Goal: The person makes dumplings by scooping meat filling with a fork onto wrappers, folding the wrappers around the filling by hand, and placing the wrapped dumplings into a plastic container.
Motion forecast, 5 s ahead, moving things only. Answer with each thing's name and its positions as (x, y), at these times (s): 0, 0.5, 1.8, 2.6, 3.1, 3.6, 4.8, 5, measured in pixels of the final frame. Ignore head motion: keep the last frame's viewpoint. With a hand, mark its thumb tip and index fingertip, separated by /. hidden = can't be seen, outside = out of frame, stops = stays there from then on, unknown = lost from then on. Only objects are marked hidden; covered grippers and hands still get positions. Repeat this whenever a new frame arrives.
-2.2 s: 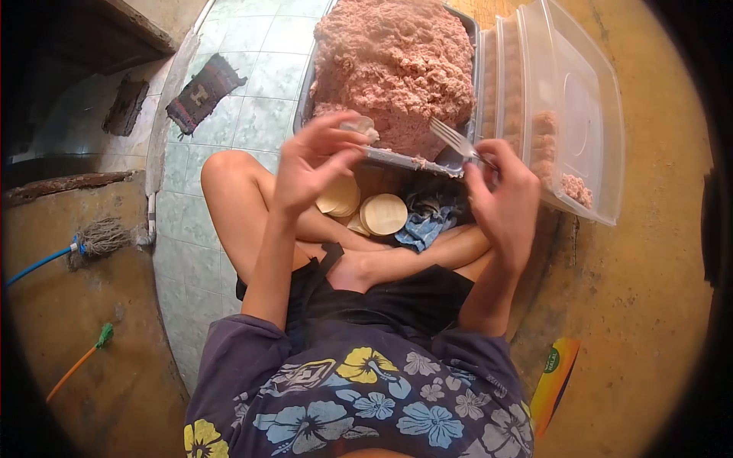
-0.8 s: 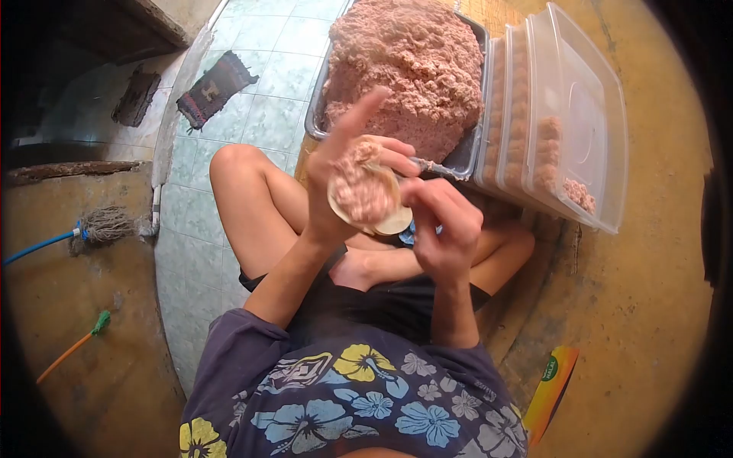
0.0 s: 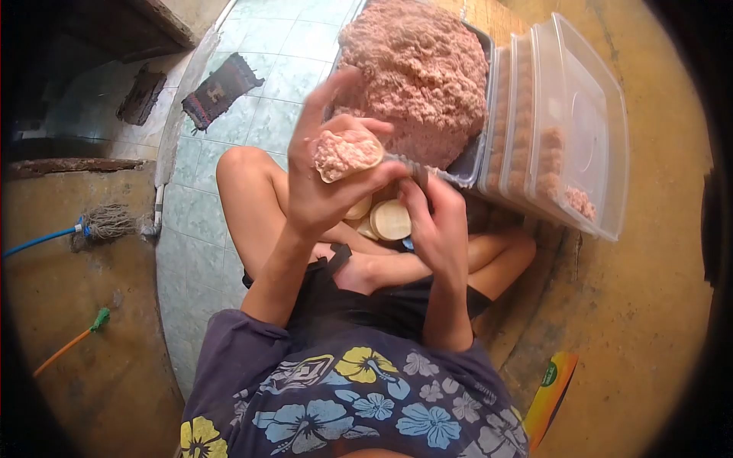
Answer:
metal fork: (412, 171) (404, 186) (420, 168) (430, 166) (467, 182) (384, 132) (438, 156) (449, 158)
round dumpling wrapper with meat filling: (346, 155) (361, 162) (368, 149) (382, 155) (330, 156) (282, 169) (362, 151) (438, 166)
left hand: (401, 161)/(361, 77) (405, 187)/(388, 88) (397, 164)/(399, 93) (397, 172)/(402, 101) (360, 173)/(355, 110) (315, 179)/(299, 107) (390, 171)/(386, 100) (458, 178)/(425, 97)
right hand: (402, 184)/(405, 190) (403, 202)/(401, 217) (420, 163)/(428, 160) (429, 159)/(433, 158) (474, 176)/(476, 177) (374, 131)/(379, 128) (457, 155)/(457, 159) (460, 179)/(481, 153)

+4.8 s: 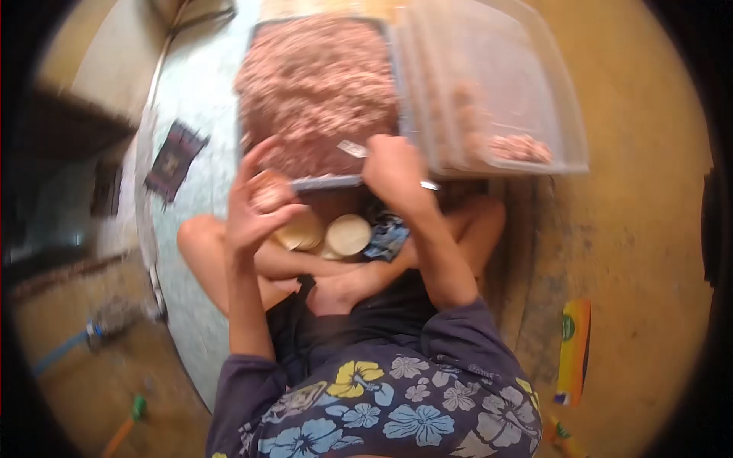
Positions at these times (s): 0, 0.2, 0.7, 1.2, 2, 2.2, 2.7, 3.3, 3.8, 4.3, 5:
metal fork: (372, 157) (375, 157) (388, 168) (388, 168) (301, 156) (292, 165) (267, 194) (283, 189) (300, 184) (315, 196) (273, 210)
round dumpling wrapper with meat filling: (271, 194) (341, 179) (469, 65) (457, 71) stops
round dumpling wrapper with meat filling: (349, 234) (349, 234) (349, 234) (355, 230) (290, 229) (255, 237) (257, 185) (238, 224) (267, 198) (280, 210) (256, 207)
left hand: (300, 202)/(273, 138) (352, 188)/(307, 119) (394, 236)/(402, 193) (353, 245)/(350, 241) (247, 225)/(281, 198) (211, 239)/(237, 201) (205, 181)/(240, 145) (201, 215)/(217, 187) (230, 175)/(263, 151) (243, 183)/(278, 159) (245, 192)/(246, 172)
right hand: (373, 155)/(376, 158) (371, 183)/(380, 149) (444, 34)/(465, 63) (458, 25)/(470, 50) (305, 160)/(312, 160) (269, 168)/(278, 165) (264, 194)/(266, 190) (262, 148)/(266, 145) (296, 183)/(299, 181) (317, 202)/(325, 198) (279, 215)/(276, 213)

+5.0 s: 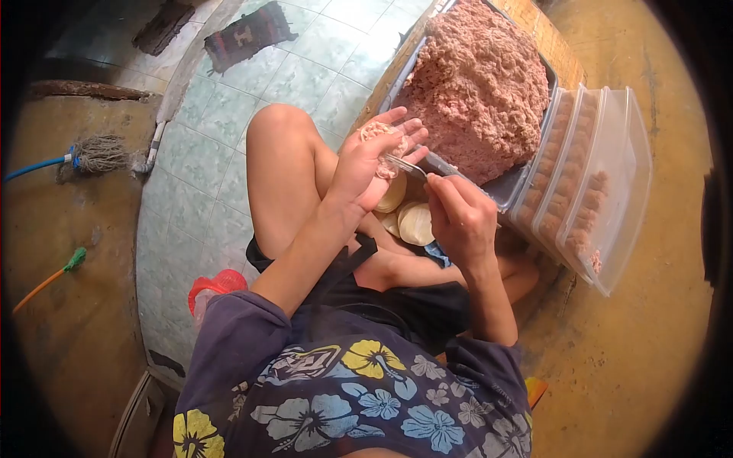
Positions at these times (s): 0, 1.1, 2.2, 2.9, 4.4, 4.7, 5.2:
metal fork: (419, 173) (469, 195) (479, 234) (460, 211) (515, 229) (503, 231) (524, 205)
round dumpling wrapper with meat filling: (381, 149) (432, 178) (482, 225) (458, 156) (469, 198) (468, 209) (453, 202)
left hand: (401, 134)/(402, 112) (416, 126)/(466, 141) (502, 241)/(517, 161) (484, 197)/(506, 125) (483, 219)/(513, 159) (481, 234)/(519, 178) (461, 232)/(503, 148)
right hand: (431, 185)/(432, 182) (479, 201)/(484, 198) (478, 251)/(482, 244) (461, 223)/(455, 229) (525, 230)/(532, 229) (510, 229)/(515, 231) (529, 207)/(529, 208)

